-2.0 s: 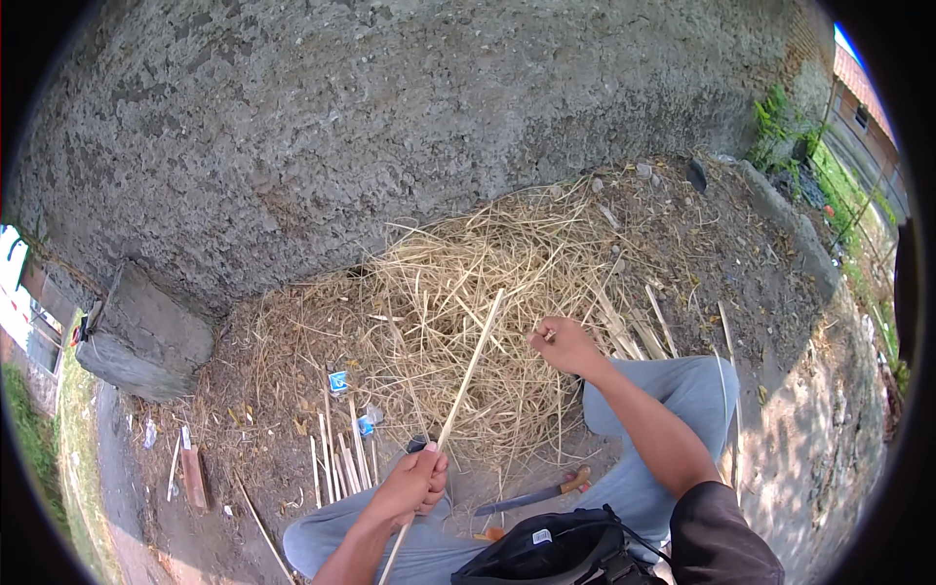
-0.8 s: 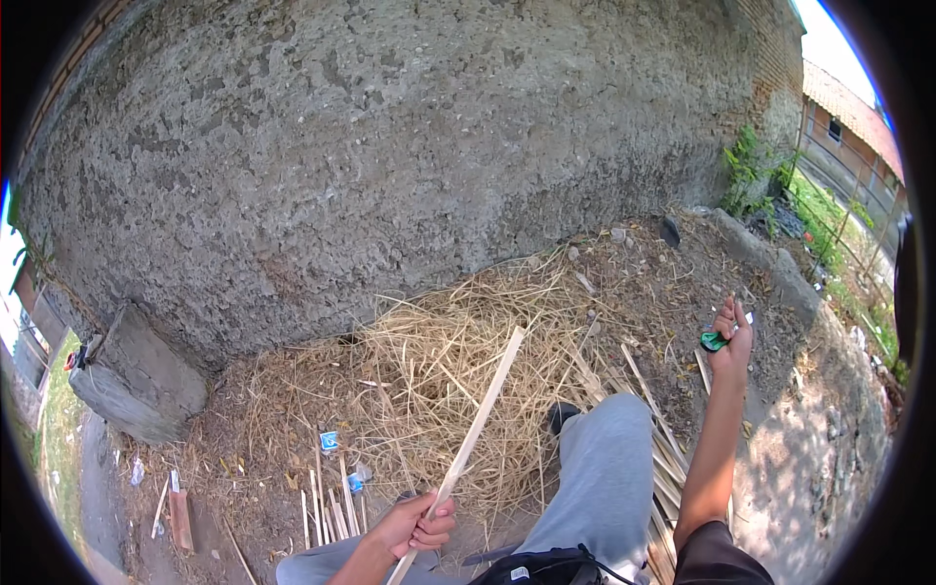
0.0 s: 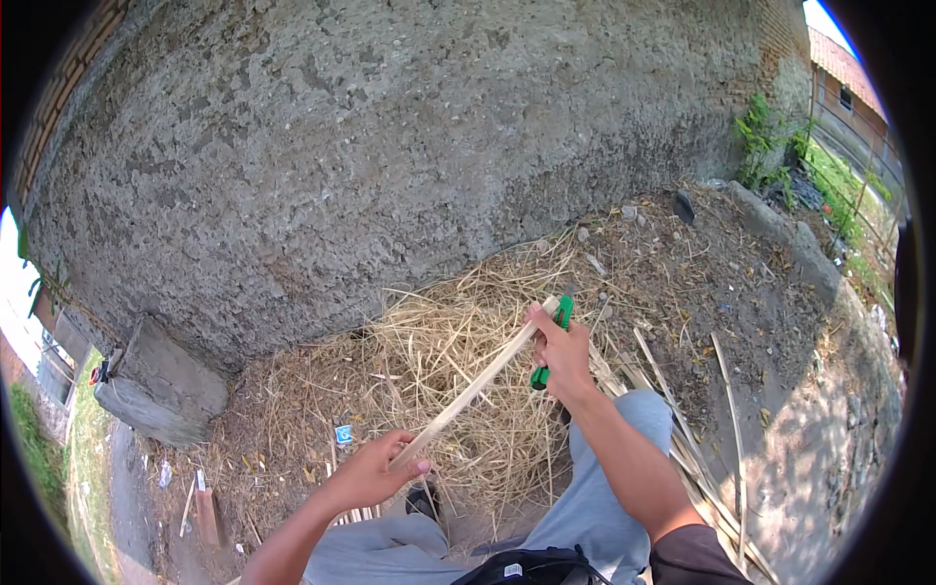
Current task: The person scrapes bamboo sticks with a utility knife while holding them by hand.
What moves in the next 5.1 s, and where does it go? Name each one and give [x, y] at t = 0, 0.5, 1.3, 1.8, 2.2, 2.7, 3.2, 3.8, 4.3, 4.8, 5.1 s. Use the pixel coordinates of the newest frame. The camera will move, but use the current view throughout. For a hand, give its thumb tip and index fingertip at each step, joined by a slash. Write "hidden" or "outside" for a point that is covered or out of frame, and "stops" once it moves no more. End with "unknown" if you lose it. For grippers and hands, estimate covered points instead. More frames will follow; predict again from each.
long bamboo strip: [417, 446] [385, 393] [406, 409] [416, 407] [418, 411] [417, 416] [402, 400] [401, 391] [416, 405] [410, 392] [409, 394]
green utility knife: [554, 339] [562, 333] [512, 380] [512, 379] [513, 377] [514, 379] [558, 353] [579, 351] [555, 357] [544, 360] [544, 360]
left hand: [421, 451]/[420, 458] [389, 401]/[389, 386] [403, 418]/[406, 396] [410, 420]/[417, 399] [411, 424]/[420, 403] [427, 421]/[424, 402] [410, 429]/[356, 374] [388, 412]/[371, 392] [407, 423]/[401, 409] [381, 416]/[379, 403] [381, 419]/[379, 404]
right hand: [535, 307]/[528, 325] [549, 294]/[541, 310] [477, 372]/[480, 356] [483, 365]/[481, 356] [483, 362]/[483, 365] [493, 356]/[488, 367] [552, 315]/[549, 325] [576, 313]/[572, 319] [549, 321]/[545, 329] [533, 327]/[530, 335] [533, 328]/[530, 337]

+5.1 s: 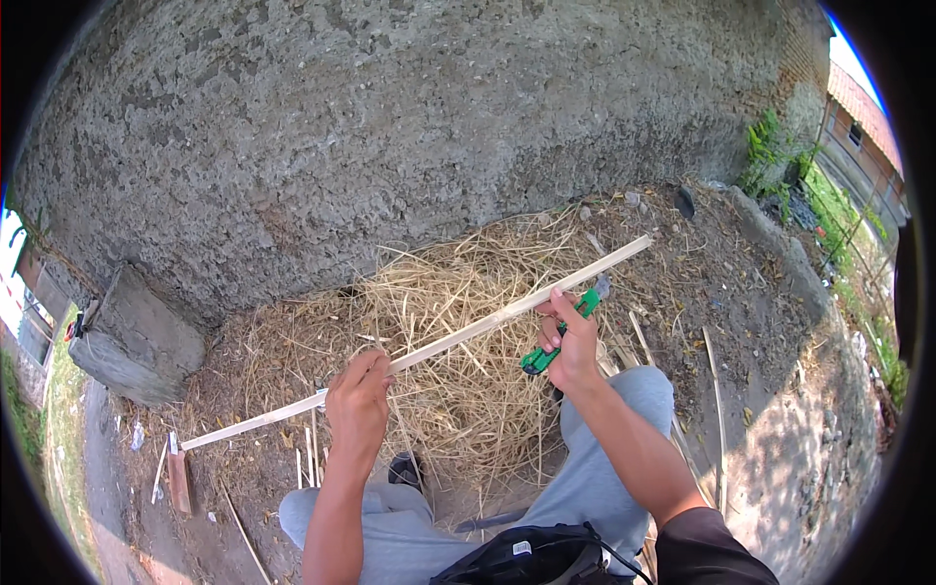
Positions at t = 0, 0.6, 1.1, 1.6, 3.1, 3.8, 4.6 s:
long bamboo strip: [420, 354] [422, 357] [419, 364] [421, 366] [434, 425] [435, 443] [434, 454]
green utility knife: [565, 328] [564, 327] [562, 330] [561, 329] [512, 348] [496, 387] [486, 400]
left hand: [386, 380]/[385, 364] [380, 382]/[392, 365] [382, 387]/[396, 367] [385, 390]/[400, 372] [460, 372]/[464, 378] [442, 411]/[448, 427] [432, 416]/[446, 437]
right hand: [557, 293]/[552, 302] [555, 288]/[547, 295] [539, 298]/[541, 300] [539, 301]/[542, 308] [484, 333]/[476, 337] [476, 393]/[478, 380] [468, 406]/[477, 398]

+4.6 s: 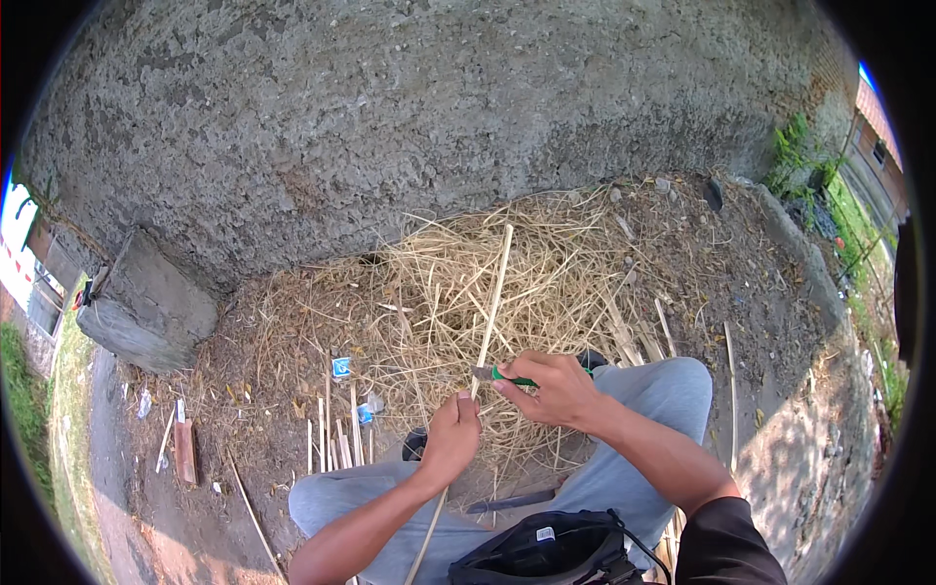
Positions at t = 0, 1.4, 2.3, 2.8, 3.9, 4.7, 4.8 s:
long bamboo strip: [461, 434] [466, 428] [465, 444] [464, 463] [457, 436] stops
green utility knife: [522, 380] [521, 378] [547, 304] [594, 304] [550, 344] [535, 366] [528, 378]
left hand: [461, 394]/[473, 417] [468, 396]/[471, 418] [470, 423]/[470, 446] [460, 450]/[458, 472] [461, 417]/[465, 440] stops
right hand: [503, 386]/[513, 377] [500, 383]/[505, 375] [527, 312]/[532, 315] [564, 303]/[567, 303] [535, 344]/[543, 340] [516, 369]/[522, 362] [509, 384]/[518, 376]

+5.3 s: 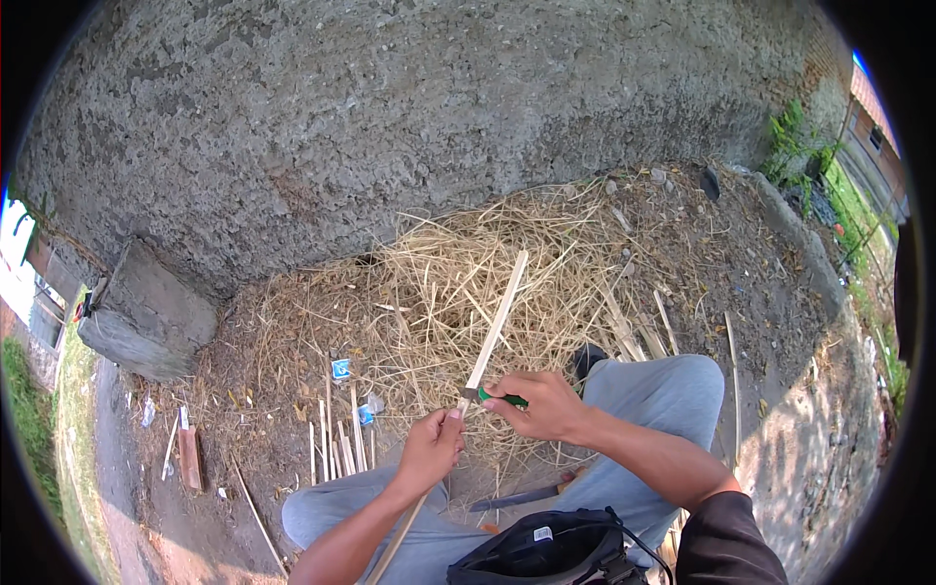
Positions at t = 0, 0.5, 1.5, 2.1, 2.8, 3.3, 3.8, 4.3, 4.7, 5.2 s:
green utility knife: [509, 399] [509, 400] [510, 403] [507, 403] [506, 407] [501, 408] [505, 393] [501, 379] [499, 371] [515, 351]
left hand: [457, 413]/[463, 432] [457, 411]/[462, 431] [462, 421]/[464, 437] [479, 438]/[462, 443] [475, 432]/[460, 436] [475, 429]/[458, 437] [460, 424]/[456, 431] [453, 420]/[449, 426] [451, 420]/[447, 426] [453, 435]/[449, 441]
right hand: [490, 406]/[498, 396] [489, 407]/[495, 397] [489, 411]/[492, 399] [488, 410]/[490, 398] [485, 414]/[492, 403] [484, 416]/[491, 407] [482, 403]/[487, 394] [475, 386]/[481, 377] [475, 376]/[482, 368] [491, 353]/[495, 349]

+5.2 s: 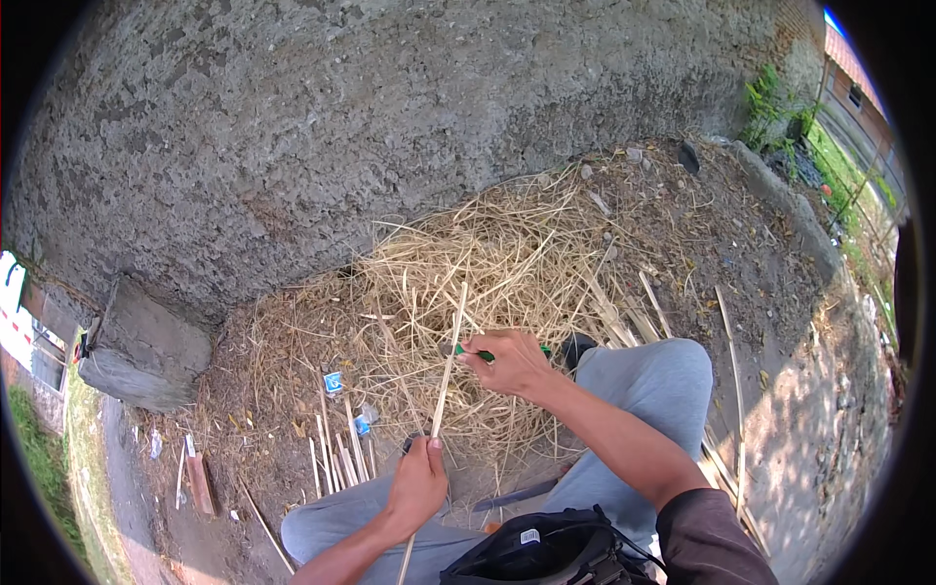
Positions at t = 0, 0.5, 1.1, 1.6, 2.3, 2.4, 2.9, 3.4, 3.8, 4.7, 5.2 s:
long bamboo strip: [431, 453] [442, 476] [417, 439] [430, 445] [427, 443] [429, 444] [429, 446] [447, 481] [418, 447] [430, 454] [423, 469]
green utility knife: [490, 352] [565, 318] [485, 352] [484, 363] [481, 377] [478, 382] [470, 404] [531, 305] [491, 379] [479, 386] [577, 299]
left hand: [436, 441]/[433, 447] [438, 465]/[432, 477] [418, 422]/[429, 442] [426, 422]/[448, 444] [424, 420]/[440, 435] [426, 421]/[439, 435] [431, 428]/[436, 447] [442, 464]/[446, 482] [415, 430]/[425, 450] [446, 461]/[438, 469] [447, 475]/[431, 488]
right hand: [466, 357]/[470, 352] [533, 315]/[533, 317] [466, 355]/[473, 353] [465, 370]/[475, 364] [460, 382]/[469, 376] [458, 390]/[467, 383] [454, 414]/[460, 403] [507, 318]/[516, 318] [474, 376]/[478, 375] [465, 375]/[469, 366] [548, 292]/[554, 299]

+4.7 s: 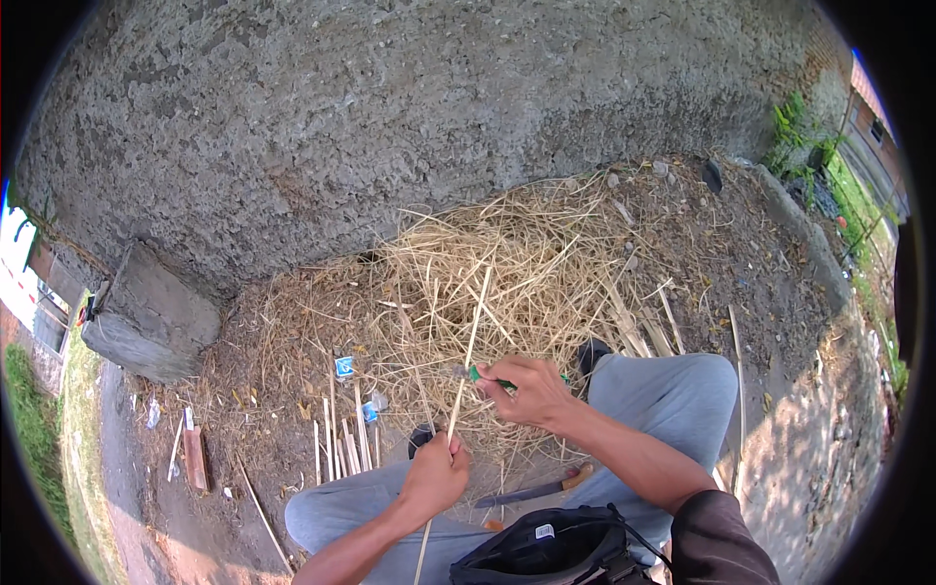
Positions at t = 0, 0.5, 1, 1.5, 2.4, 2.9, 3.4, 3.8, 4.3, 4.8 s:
long bamboo strip: [446, 446] [436, 461] [439, 456] [319, 280] [529, 175] [583, 214] [610, 225] [623, 227] [620, 218] [628, 213]
green utility knife: [503, 380] [600, 303] [523, 367] [525, 326] [563, 314] [594, 294] [607, 293] [606, 296] [600, 291] [604, 280]
left hand: [462, 454]/[453, 461] [460, 468]/[443, 481] [469, 460]/[438, 471] [421, 338]/[394, 307] [477, 392]/[484, 384] [469, 391]/[479, 383] [474, 387]/[465, 372] [460, 380]/[449, 371] [440, 371]/[437, 363] [430, 369]/[425, 362]
right hand: [490, 368]/[494, 360] [573, 293]/[577, 301] [500, 380]/[501, 352] [500, 342]/[509, 331] [533, 287]/[528, 294] [584, 245]/[579, 244] [602, 243]/[600, 248] [603, 245]/[605, 254] [597, 245]/[591, 245] [598, 242]/[585, 240]

